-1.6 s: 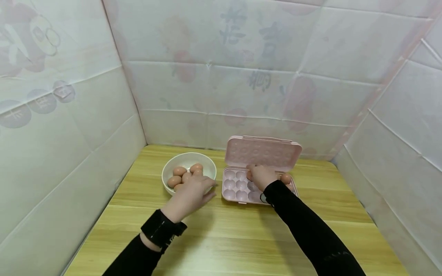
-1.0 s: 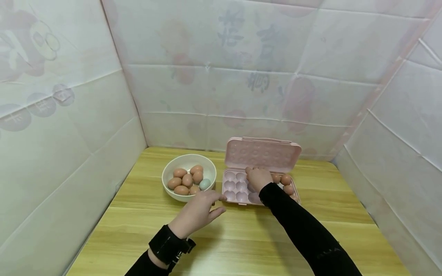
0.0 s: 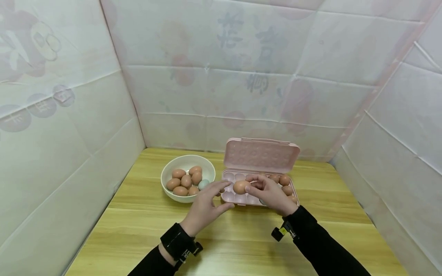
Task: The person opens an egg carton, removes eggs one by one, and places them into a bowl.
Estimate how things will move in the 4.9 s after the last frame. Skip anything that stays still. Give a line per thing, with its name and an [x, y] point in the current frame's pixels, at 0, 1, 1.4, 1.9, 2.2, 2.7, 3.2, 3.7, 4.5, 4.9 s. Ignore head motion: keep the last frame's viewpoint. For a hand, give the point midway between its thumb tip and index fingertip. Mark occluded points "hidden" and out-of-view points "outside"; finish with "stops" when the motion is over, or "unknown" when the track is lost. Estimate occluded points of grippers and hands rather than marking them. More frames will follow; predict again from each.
brown egg: [240, 187] [236, 198] [220, 182] [205, 167] [205, 167] [208, 168] hidden hidden hidden hidden
left hand: [229, 196] [234, 201] [219, 183] [203, 170] [200, 170] [200, 173] [201, 175] [201, 178] [203, 174] [209, 174]
right hand: [244, 186] [241, 199] [244, 197] [254, 192] [261, 190] [263, 191] [261, 197] stops

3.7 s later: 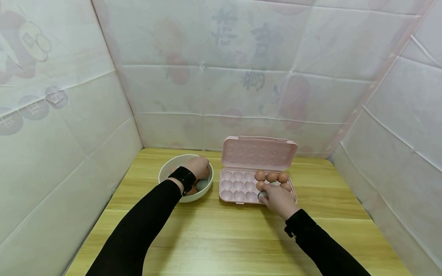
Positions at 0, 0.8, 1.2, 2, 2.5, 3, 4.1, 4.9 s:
pale blue egg: [262, 197] [262, 197] [263, 197] [257, 189] [244, 194] [238, 199] [210, 188] [167, 173]
left hand: [199, 178] [200, 173] [206, 174] [208, 177] [231, 196] [236, 201] [208, 191] [165, 174]
right hand: [258, 195] [258, 196] [260, 193] [259, 188] [248, 190] [242, 195] [246, 200] [261, 194]

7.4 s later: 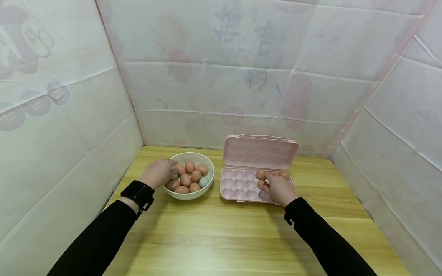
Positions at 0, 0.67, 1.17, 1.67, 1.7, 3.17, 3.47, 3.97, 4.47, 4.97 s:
brown egg: [261, 184] [261, 184] [261, 184] [262, 183] [262, 182] [236, 201] [236, 203] [236, 204] [229, 200] [205, 168]
left hand: [173, 168] [201, 191] [218, 207] [220, 209] [220, 209] [231, 203] [233, 207] [233, 208] [226, 202] [203, 171]
right hand: [262, 182] [260, 184] [258, 182] [261, 183] [261, 182] [238, 201] [237, 203] stops

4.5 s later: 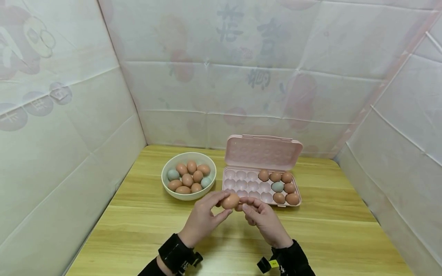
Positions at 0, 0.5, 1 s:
brown egg: [230, 201] [206, 169] hidden
left hand: [227, 204] [204, 172] unknown

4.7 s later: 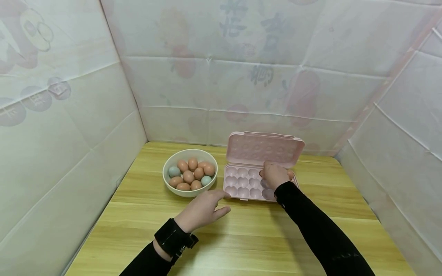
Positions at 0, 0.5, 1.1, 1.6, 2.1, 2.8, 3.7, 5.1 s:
brown egg: [262, 173] [264, 171] [247, 193] [241, 201] [239, 203] [209, 188] [177, 173] [180, 171]
left hand: [227, 206] [226, 201] [234, 198] [238, 206] [238, 207] [206, 192] [173, 173] [177, 171]
right hand: [265, 175] [263, 171] [251, 195] [244, 203] [242, 204] [246, 204] [264, 199] [278, 194]

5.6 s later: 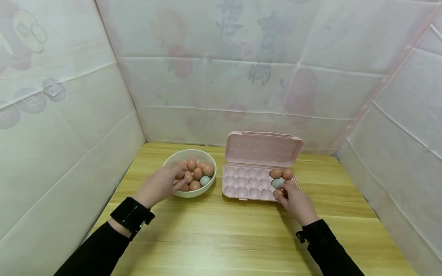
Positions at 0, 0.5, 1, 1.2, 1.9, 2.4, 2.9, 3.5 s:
brown egg: [278, 194] [278, 194] [279, 193] [279, 191] [262, 191] [246, 200] [240, 205] [238, 206]
left hand: [182, 180] [204, 206] [213, 219] [214, 220] [222, 212] [235, 207] stops
right hand: [276, 194] [277, 195] [278, 192] [279, 190] [270, 195] [252, 201] [245, 206] [242, 206]

